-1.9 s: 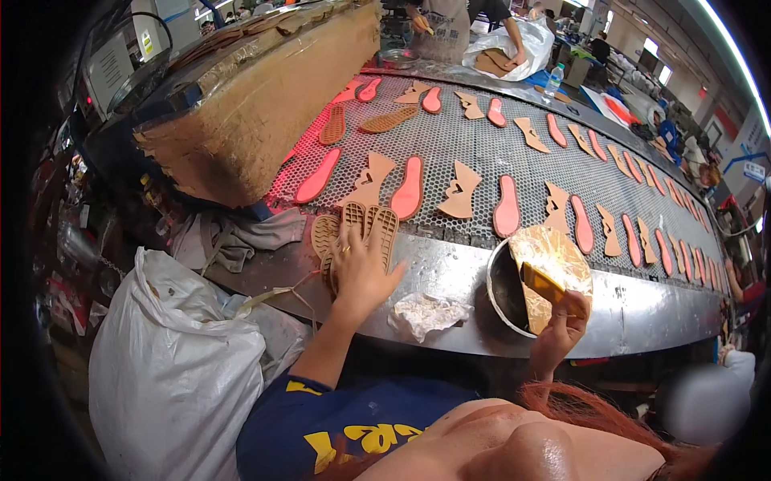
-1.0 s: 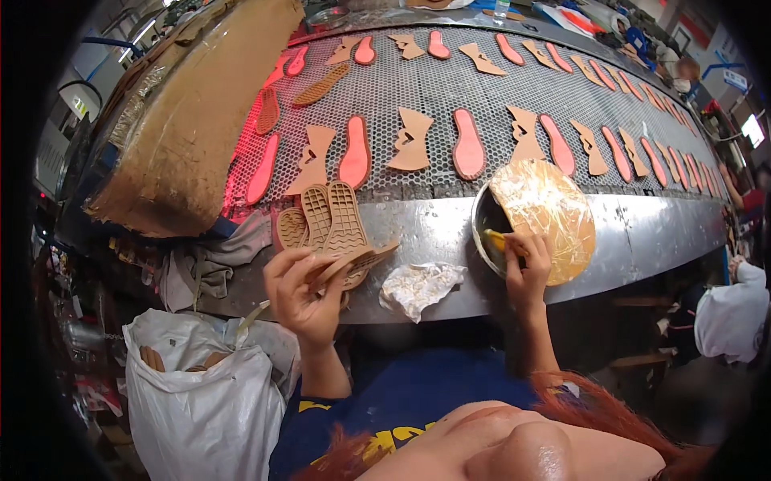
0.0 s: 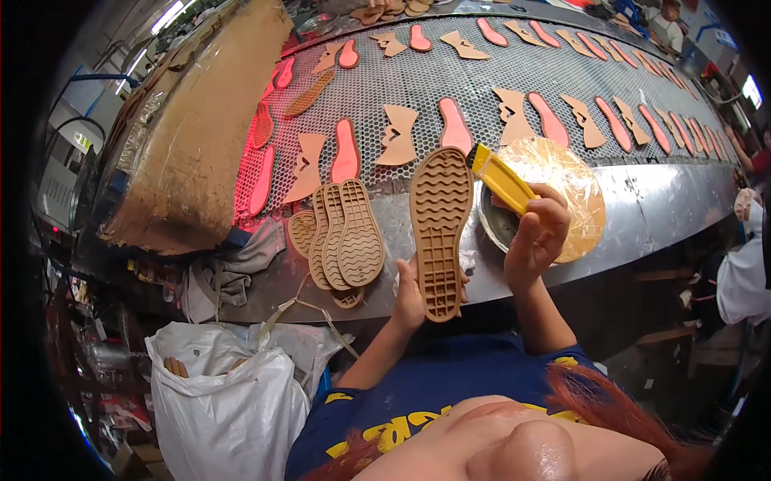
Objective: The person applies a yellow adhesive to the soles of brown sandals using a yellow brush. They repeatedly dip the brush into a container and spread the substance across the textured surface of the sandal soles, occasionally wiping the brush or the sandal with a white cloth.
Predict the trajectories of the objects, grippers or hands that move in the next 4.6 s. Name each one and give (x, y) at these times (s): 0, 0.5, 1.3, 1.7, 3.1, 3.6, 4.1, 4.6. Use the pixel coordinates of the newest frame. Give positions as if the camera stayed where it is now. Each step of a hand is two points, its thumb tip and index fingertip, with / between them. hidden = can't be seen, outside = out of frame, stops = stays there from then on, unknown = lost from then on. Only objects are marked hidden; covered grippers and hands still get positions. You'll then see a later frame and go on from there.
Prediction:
yellow glue brush: (504, 180) (480, 182) (445, 257) (437, 287) (492, 215) (492, 220) (448, 247) (403, 279)
brown rubber sandal sole: (440, 232) (450, 238) (435, 237) (412, 232) (433, 255) (352, 265) (346, 293) (356, 301)
left hand: (393, 260)/(447, 247) (408, 270)/(460, 257) (386, 256)/(443, 251) (365, 244)/(427, 231) (369, 236)/(439, 238) (391, 274)/(339, 228) (405, 284)/(353, 251) (419, 299)/(369, 257)
right hand: (530, 218)/(534, 201) (493, 213)/(501, 203) (474, 277)/(476, 265) (469, 304)/(470, 291) (547, 216)/(533, 219) (505, 233)/(500, 228) (478, 295)/(473, 261) (435, 334)/(429, 301)

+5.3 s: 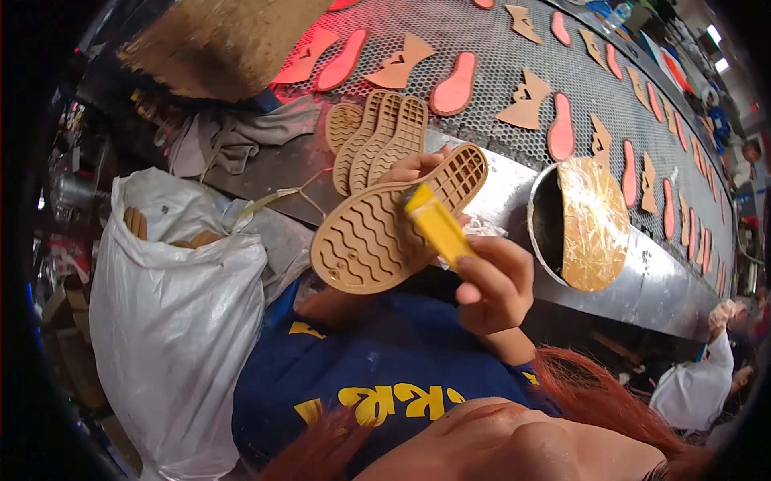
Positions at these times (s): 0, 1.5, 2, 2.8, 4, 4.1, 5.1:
yellow glue brush: (440, 226) (423, 252) (503, 159) (479, 193) (538, 247) (538, 244) hidden
brown rubber sandal sole: (398, 221) (429, 224) (434, 209) (437, 210) hidden hidden (448, 18)
brown rubber sandal sole: (400, 142) (400, 142) (400, 142) (400, 142) (400, 142) (400, 142) (326, 140)
left hand: (461, 234)/(431, 171) (452, 247)/(479, 214) (407, 178)/(474, 189) (414, 171)/(475, 190) (368, 265)/(385, 221) (372, 240)/(373, 203) (333, 140)/(314, 134)
right hand: (450, 296)/(466, 256) (430, 326)/(455, 288) (522, 198)/(525, 183) (497, 221)/(500, 207) (570, 261)/(569, 249) (569, 261)/(567, 248) (563, 237)/(564, 225)

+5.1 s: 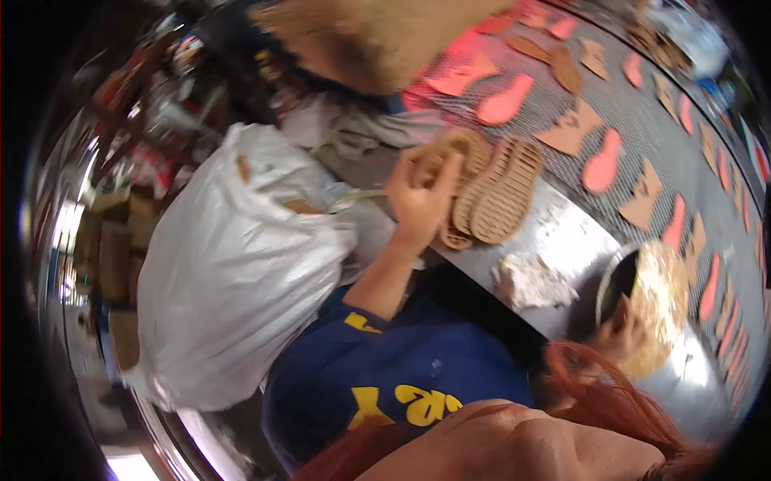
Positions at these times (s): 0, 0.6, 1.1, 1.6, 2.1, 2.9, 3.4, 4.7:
yellow glue brush: hidden (617, 300) (648, 291) (631, 265) (606, 281) (531, 320) (537, 326) (584, 284)
brown rubber sandal sole: (443, 159) (446, 156) (559, 258) (571, 285) (572, 287) (554, 255) (552, 259) (553, 250)
left hand: (449, 160)/(433, 150) (439, 176)/(461, 156) (508, 254)/(551, 269) (519, 285)/(555, 298) (526, 298)/(557, 291) (508, 218)/(559, 262) (516, 213)/(562, 260) (519, 230)/(556, 256)
right hand: (623, 307)/(627, 296) (631, 312)/(632, 304) (655, 338)/(660, 318) (611, 306)/(633, 295) (591, 328)/(608, 311) (523, 367)/(545, 347) (559, 362)/(562, 346) (599, 328)/(602, 310)

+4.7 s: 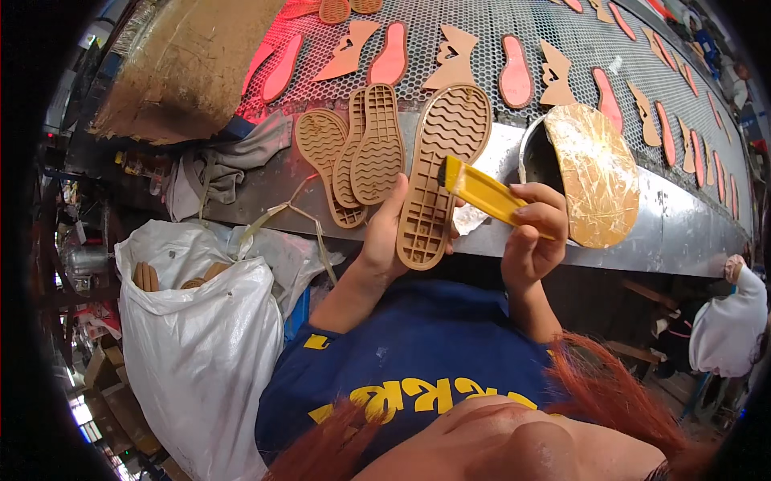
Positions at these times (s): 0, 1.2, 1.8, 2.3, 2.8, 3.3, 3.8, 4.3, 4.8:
yellow glue brush: (485, 192) (444, 247) (456, 243) (513, 179) (542, 180) (568, 182) (504, 181) (461, 196) (422, 219)
brown rubber sandal sole: (440, 176) (439, 170) (457, 192) (459, 191) (384, 196) (388, 198) (397, 216) (400, 215) (402, 201)
left hand: (395, 175)/(450, 179) (387, 160)/(449, 163) (398, 164)/(461, 177) (409, 169)/(465, 182) (431, 222)/(405, 149) (423, 237)/(390, 154) (448, 260)/(439, 186) (445, 234)/(456, 172) (384, 146)/(412, 131)
right hand: (527, 230)/(524, 207) (491, 281)/(486, 255) (511, 222)/(497, 215) (578, 185)/(567, 177) (560, 187)/(559, 179) (601, 212)/(593, 198) (516, 243)/(523, 203) (464, 271)/(481, 228) (430, 314)/(446, 255)

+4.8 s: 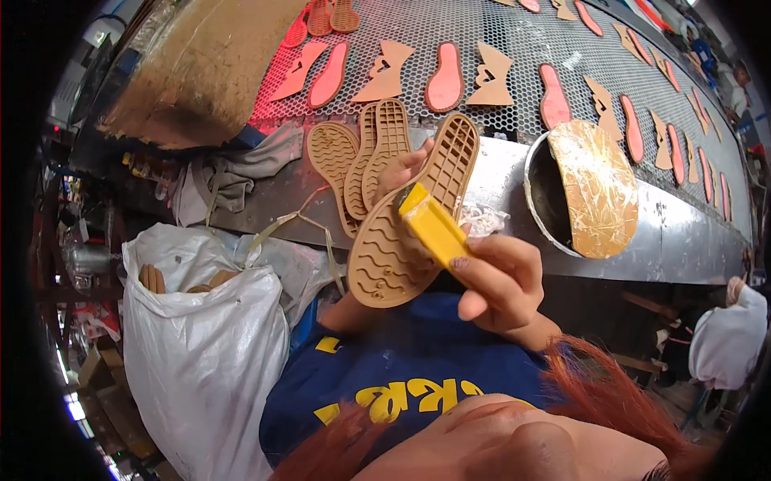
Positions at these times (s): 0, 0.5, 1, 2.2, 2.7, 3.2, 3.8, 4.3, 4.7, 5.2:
yellow glue brush: (435, 227) (416, 258) (428, 257) (433, 250) (451, 258) (562, 185) (562, 203) (474, 179) (504, 168) (438, 306)
brown rubber sandal sole: (413, 213) (433, 226) (450, 227) (446, 222) (441, 222) (412, 213) (417, 214) (438, 234) (449, 239) (444, 223)
left hand: (398, 160)/(423, 146) (472, 248)/(448, 177) (463, 256)/(478, 194) (465, 259)/(478, 199) (469, 282)/(484, 201) (366, 183)/(445, 173) (366, 168)/(450, 176) (403, 168)/(476, 190) (420, 173)/(488, 192) (422, 164)/(481, 179)
right hand: (444, 317)/(458, 261) (434, 362)/(441, 304) (464, 356)/(459, 296) (493, 316)/(492, 280) (523, 304)/(512, 272) (577, 193)/(580, 184) (579, 203)/(576, 196) (502, 211)/(501, 197) (522, 199)/(520, 183) (494, 289)/(481, 279)

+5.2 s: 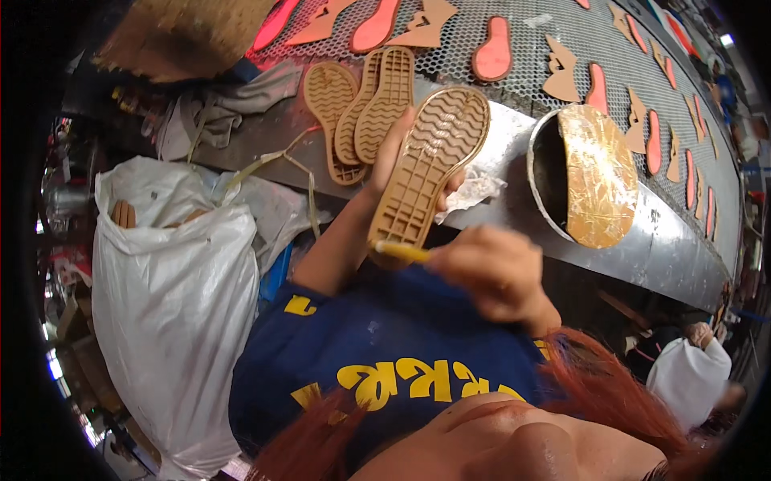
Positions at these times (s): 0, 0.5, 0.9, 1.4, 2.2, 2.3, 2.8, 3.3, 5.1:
yellow glue brush: (405, 253) (562, 158) (544, 176) (515, 166) (468, 142) (471, 165) (615, 185) (608, 196) (608, 196)
brown rubber sandal sole: (425, 172) (414, 170) (420, 169) (426, 172) (433, 184) (429, 182) (406, 152) (356, 125) (404, 199)
crumpled white cloth: (473, 190) (473, 190) (473, 190) (473, 190) (473, 190) (473, 190) (473, 190) (448, 202) (530, 196)
left hand: (412, 109)/(471, 134) (376, 109)/(447, 128) (373, 110)/(456, 129) (381, 116)/(463, 136) (385, 133)/(462, 157) (382, 129)/(460, 156) (352, 112)/(420, 99) (343, 174)/(348, 83) (434, 263)/(404, 135)
right hand: (467, 246)/(455, 230) (569, 187)/(575, 174) (563, 181)/(562, 175) (547, 222)/(545, 190) (487, 205)/(497, 173) (503, 215)/(507, 183) (614, 195)/(619, 190) (485, 206)/(483, 189) (505, 189)/(533, 179)

